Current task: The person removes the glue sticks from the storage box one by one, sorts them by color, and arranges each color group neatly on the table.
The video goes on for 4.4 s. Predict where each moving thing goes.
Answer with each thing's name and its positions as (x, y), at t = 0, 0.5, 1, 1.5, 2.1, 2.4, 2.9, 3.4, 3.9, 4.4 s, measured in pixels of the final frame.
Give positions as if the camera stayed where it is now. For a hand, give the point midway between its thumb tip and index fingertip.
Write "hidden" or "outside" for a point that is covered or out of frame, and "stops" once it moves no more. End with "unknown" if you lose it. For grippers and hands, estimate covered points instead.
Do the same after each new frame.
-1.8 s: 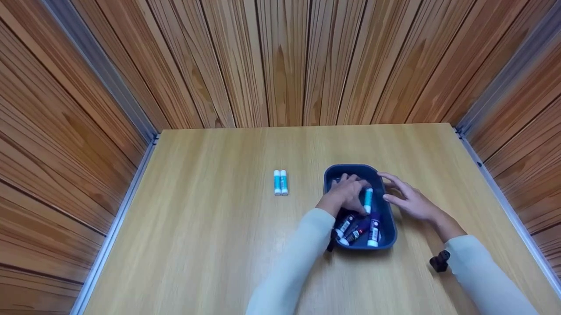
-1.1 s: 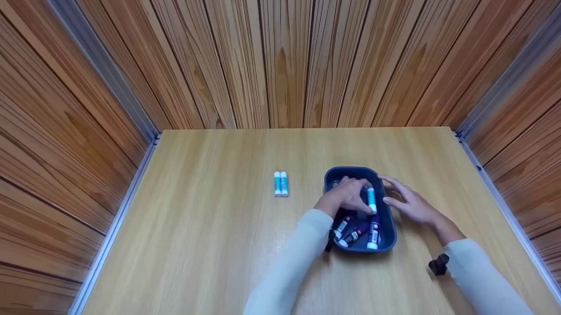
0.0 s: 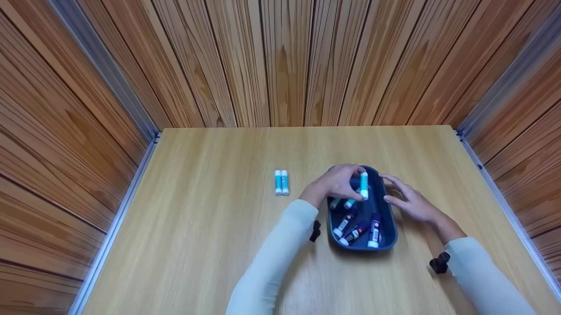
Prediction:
teal and white glue stick: (364, 186) (353, 176) (335, 175) (316, 172) (288, 169) (278, 170) (271, 175) (270, 182) stops
left hand: (370, 184) (358, 177) (340, 175) (321, 172) (293, 169) (284, 170) (276, 175) (274, 182) stops

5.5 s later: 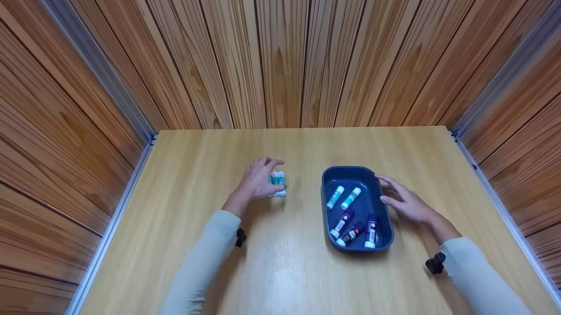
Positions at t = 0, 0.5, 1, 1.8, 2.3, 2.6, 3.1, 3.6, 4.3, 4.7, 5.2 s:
teal and white glue stick: (351, 199) (351, 199) (351, 199) (351, 199) (351, 199) (355, 194) (359, 197) (366, 200) stops
left hand: (290, 174) (312, 179) (337, 185) (368, 189) (375, 192) (376, 196) (379, 196) (373, 198) stops

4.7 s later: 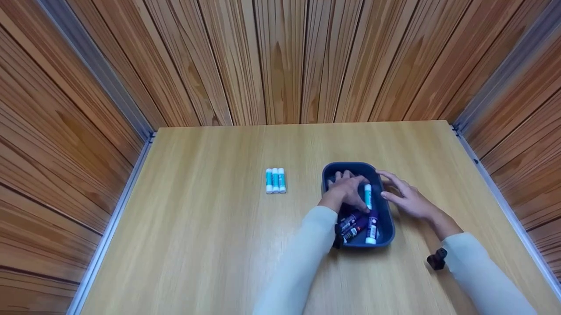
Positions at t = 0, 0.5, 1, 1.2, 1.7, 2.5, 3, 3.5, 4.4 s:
teal and white glue stick: (368, 196) (367, 196) (365, 195) (366, 193) (366, 190) (367, 183) (358, 180) (338, 178) (299, 175)
left hand: (374, 196) (373, 195) (372, 194) (373, 192) (372, 188) (373, 182) (364, 179) (343, 176) (305, 174)

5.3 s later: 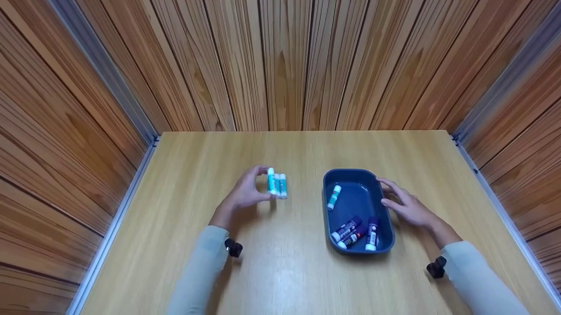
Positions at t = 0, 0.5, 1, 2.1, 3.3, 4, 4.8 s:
left hand: (277, 182) (269, 180) (267, 182) (270, 186) (290, 182) (322, 186) (361, 185)

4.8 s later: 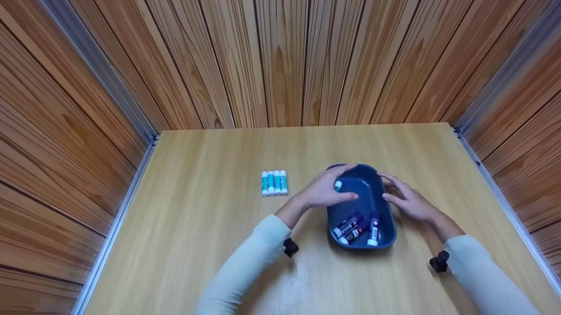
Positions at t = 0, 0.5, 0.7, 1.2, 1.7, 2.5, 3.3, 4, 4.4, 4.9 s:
teal and white glue stick: (337, 186) (338, 185) (338, 185) (338, 184) (359, 192) (369, 197) stops
left hand: (362, 180) (374, 182) (377, 183) (378, 185) (374, 186) (375, 190) (374, 195) stops

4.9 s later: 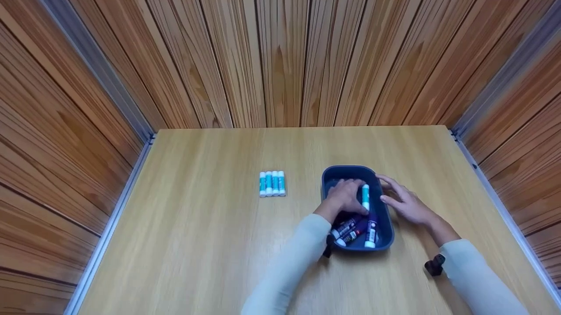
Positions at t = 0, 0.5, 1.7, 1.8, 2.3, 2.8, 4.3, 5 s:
teal and white glue stick: (366, 197) (367, 189) (350, 173) (347, 171) (328, 165) (304, 165) (256, 177) (256, 183)
left hand: (372, 197) (373, 188) (355, 172) (352, 171) (334, 164) (310, 165) (260, 177) (262, 185)

